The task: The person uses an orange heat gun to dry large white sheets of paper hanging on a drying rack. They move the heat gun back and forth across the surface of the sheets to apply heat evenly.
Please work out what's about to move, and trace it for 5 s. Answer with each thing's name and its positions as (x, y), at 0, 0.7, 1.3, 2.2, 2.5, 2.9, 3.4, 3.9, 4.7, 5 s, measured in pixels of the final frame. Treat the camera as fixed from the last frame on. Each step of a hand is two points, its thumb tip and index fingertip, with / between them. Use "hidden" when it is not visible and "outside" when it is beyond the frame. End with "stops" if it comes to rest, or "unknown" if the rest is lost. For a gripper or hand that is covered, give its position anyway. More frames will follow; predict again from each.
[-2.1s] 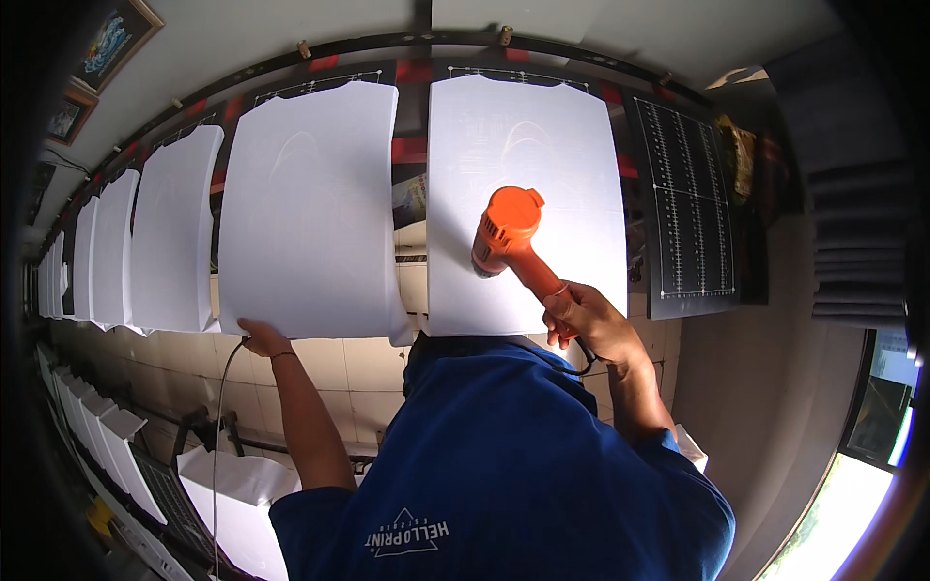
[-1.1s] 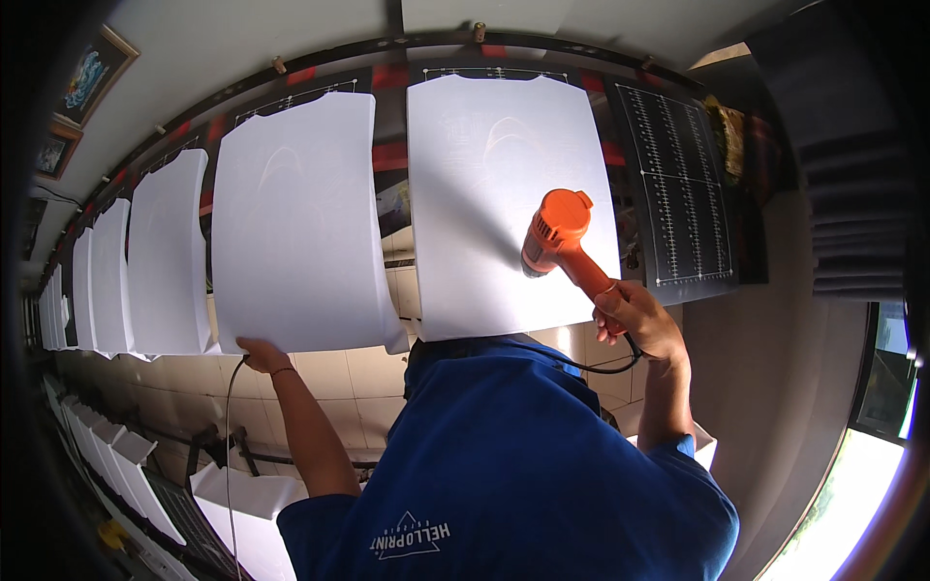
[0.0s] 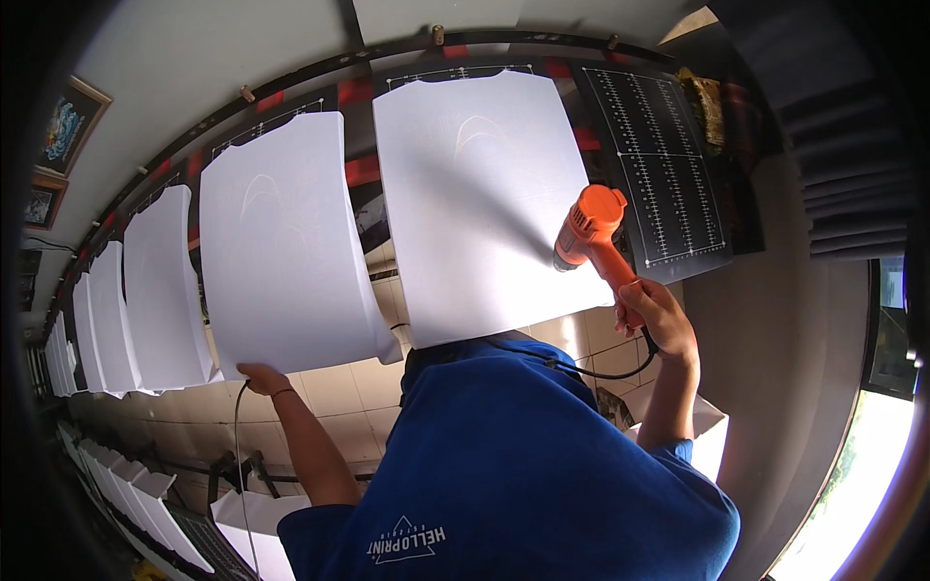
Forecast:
orange heat gun: (594, 235) (602, 198) (329, 248) (172, 175) (170, 183) (181, 174) (195, 160) (171, 217) (203, 160) (210, 154)
left hand: (237, 362)/(255, 365) (241, 367)/(252, 359) (204, 394)/(217, 390) (176, 379)/(189, 374) stops
right hand: (624, 286)/(618, 299) (620, 249)/(607, 257) (349, 321)/(349, 306) (180, 202)/(195, 209) (180, 209)/(193, 216) (190, 203)/(204, 213) (203, 195)/(217, 203) (180, 248)/(196, 255) (209, 195)/(223, 206) (217, 189)/(230, 199)

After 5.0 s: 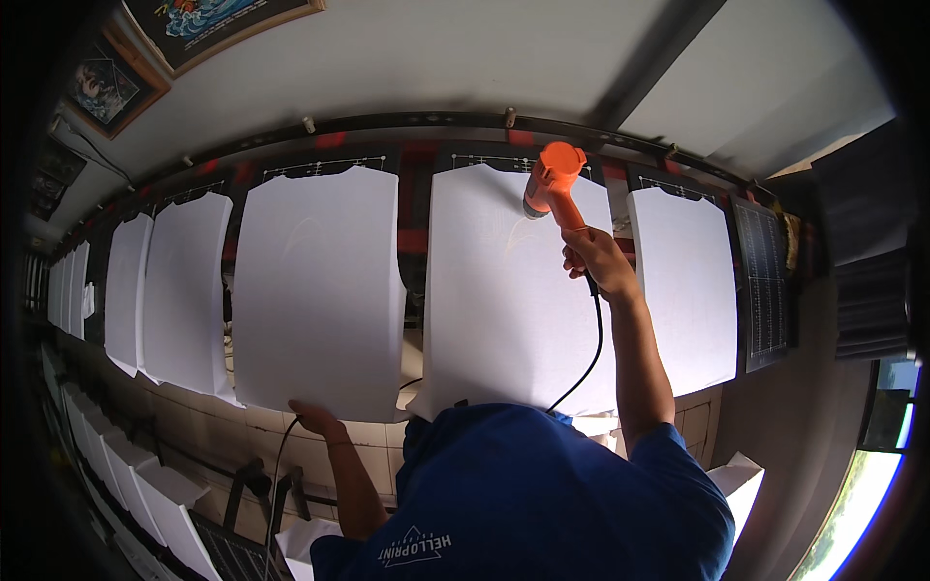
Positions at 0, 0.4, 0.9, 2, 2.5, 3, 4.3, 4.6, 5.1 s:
orange heat gun: (557, 186) (571, 201) (583, 185) (614, 220) (604, 244) (627, 269) (545, 279) (515, 285) (620, 296)
right hand: (569, 232)/(567, 246) (589, 244)/(589, 259) (595, 226)/(591, 241) (622, 262)/(614, 270) (627, 285)/(619, 299) (627, 313)/(620, 319) (564, 337)/(556, 345) (543, 342)/(537, 349) (623, 344)/(614, 344)

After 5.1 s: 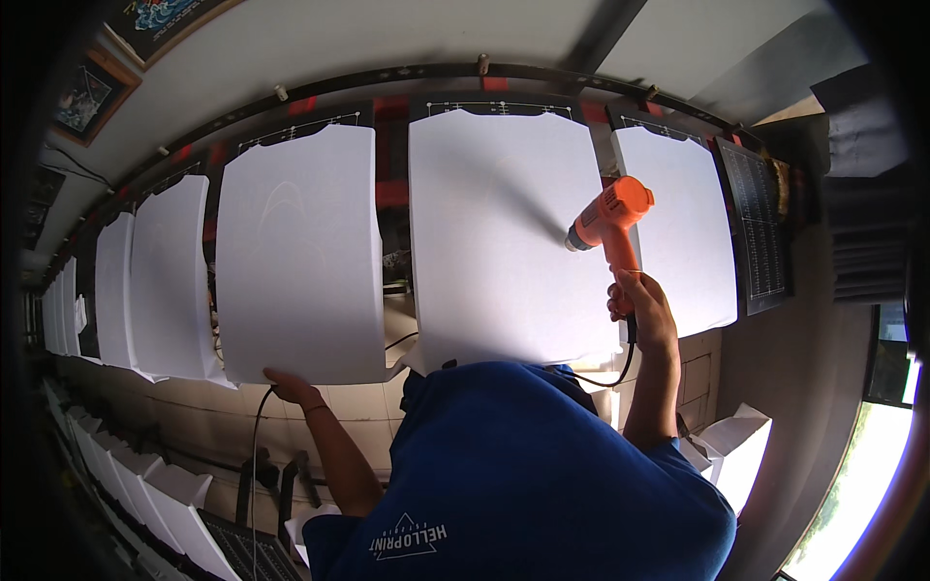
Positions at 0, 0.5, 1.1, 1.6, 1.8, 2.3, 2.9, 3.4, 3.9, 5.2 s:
orange heat gun: (612, 222) (505, 233) (582, 237) (547, 248) (630, 253) (502, 263) (585, 254) (489, 268) (511, 276) (583, 293)
left hand: (265, 366)/(278, 364) (264, 364)/(277, 365) (264, 365)/(278, 367) (263, 364)/(277, 364) (263, 365)/(276, 359) (264, 363)/(277, 356) (227, 365)/(222, 374) (229, 356)/(234, 359) (229, 363)/(230, 372) (227, 364)/(232, 367)
right hand: (620, 271)/(610, 275) (542, 292)/(536, 301) (596, 295)/(584, 296) (576, 309)/(565, 316) (636, 306)/(625, 310) (531, 327)/(522, 334) (593, 323)/(579, 324) (513, 339)/(510, 346) (529, 353)/(528, 359) (605, 353)/(601, 359)

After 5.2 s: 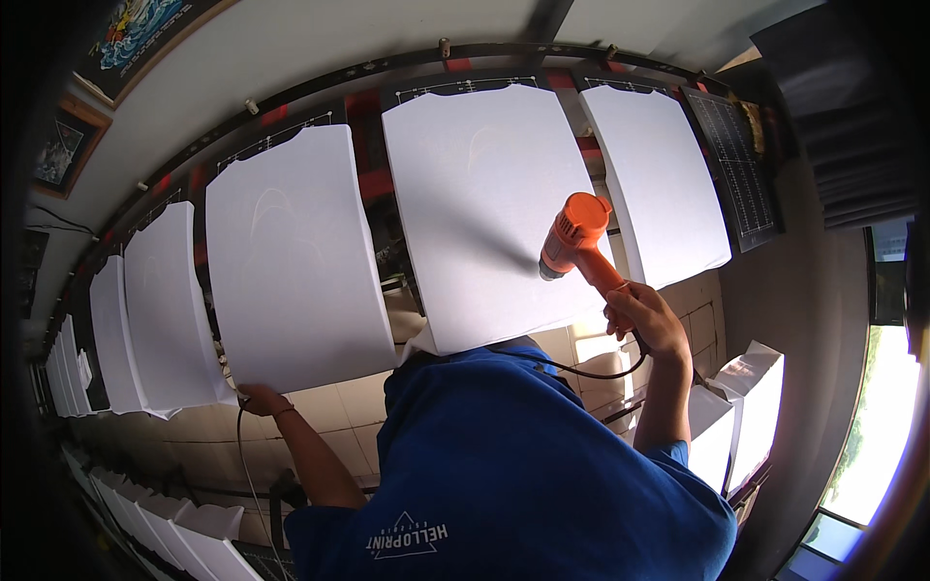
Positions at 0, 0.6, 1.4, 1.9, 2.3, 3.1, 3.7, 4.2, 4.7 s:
orange heat gun: (578, 241) (603, 210) (619, 220) (591, 176) (504, 200) (209, 170) (205, 175) (196, 197) (190, 182)
left hand: (237, 383)/(243, 386) (236, 377)/(242, 383) (234, 377)/(235, 382) (236, 387)/(244, 388) (231, 415)/(235, 409) (179, 393)/(191, 393) stops
right hand: (610, 294)/(607, 304) (621, 268)/(613, 276) (640, 274)/(628, 281) (610, 225)/(600, 236) (514, 264)/(509, 256) (217, 189)/(234, 200) (216, 200)/(229, 210) (209, 226)/(224, 234) (201, 216)/(215, 225)

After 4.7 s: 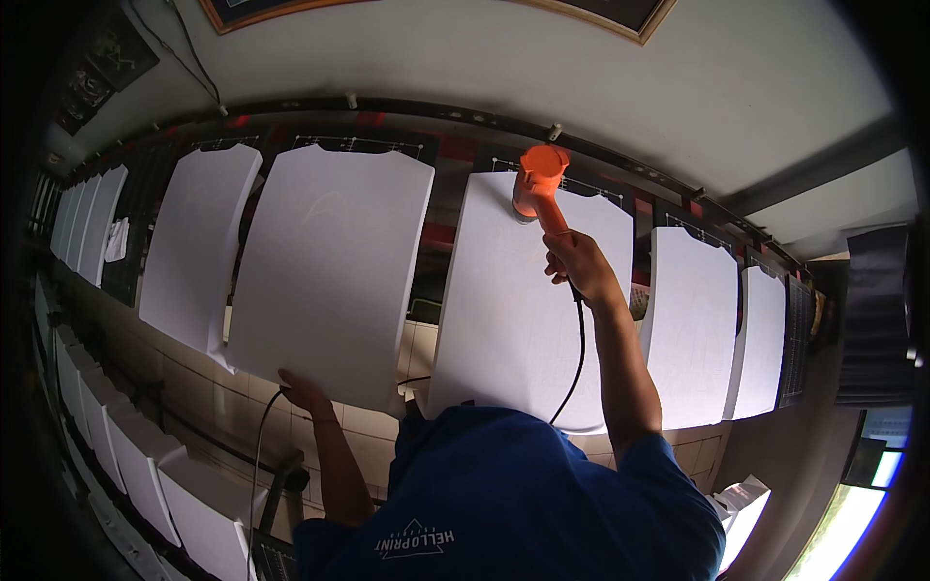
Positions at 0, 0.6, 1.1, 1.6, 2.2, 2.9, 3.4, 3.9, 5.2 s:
orange heat gun: (541, 186) (524, 245) (586, 211) (600, 220) (629, 224) (625, 231) (632, 249) (649, 266) (645, 305)
right hand: (549, 237)/(548, 253) (555, 297)/(556, 308) (597, 255)/(594, 267) (611, 262)/(606, 275) (630, 268)/(624, 283) (640, 272)/(630, 281) (646, 291)/(637, 304) (645, 310)/(637, 323) (640, 352)/(630, 358)

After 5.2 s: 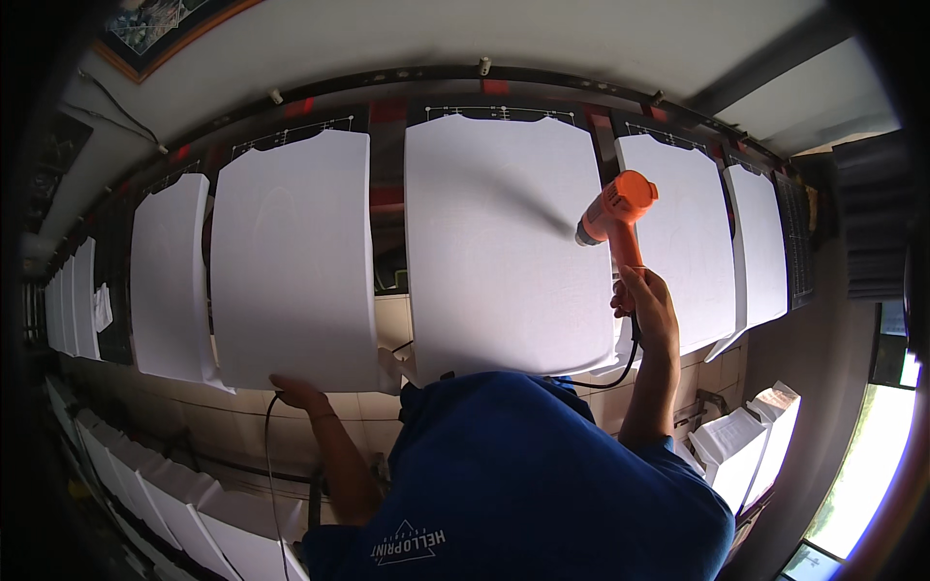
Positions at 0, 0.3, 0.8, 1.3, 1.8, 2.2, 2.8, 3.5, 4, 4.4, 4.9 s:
orange heat gun: (618, 215) (553, 206) (529, 221) (557, 226) (592, 233) (540, 237) (620, 255) (488, 273) (625, 272) (480, 285) (625, 290)
left hand: (271, 372)/(281, 368) (271, 372)/(280, 368) (272, 370)/(282, 368) (270, 371)/(279, 367) (272, 370)/(282, 368) (270, 368)/(279, 365) (270, 369)/(279, 368) (270, 368)/(277, 366) (270, 369)/(281, 365) (267, 373)/(281, 368) (232, 379)/(229, 382)
right hand: (623, 267)/(615, 277) (572, 263)/(564, 276) (558, 284)/(551, 293) (575, 289)/(565, 294) (608, 292)/(598, 300) (562, 302)/(552, 309) (627, 312)/(617, 318) (530, 340)/(520, 339) (623, 329)/(613, 333) (514, 352)/(508, 355) (618, 343)/(609, 350)

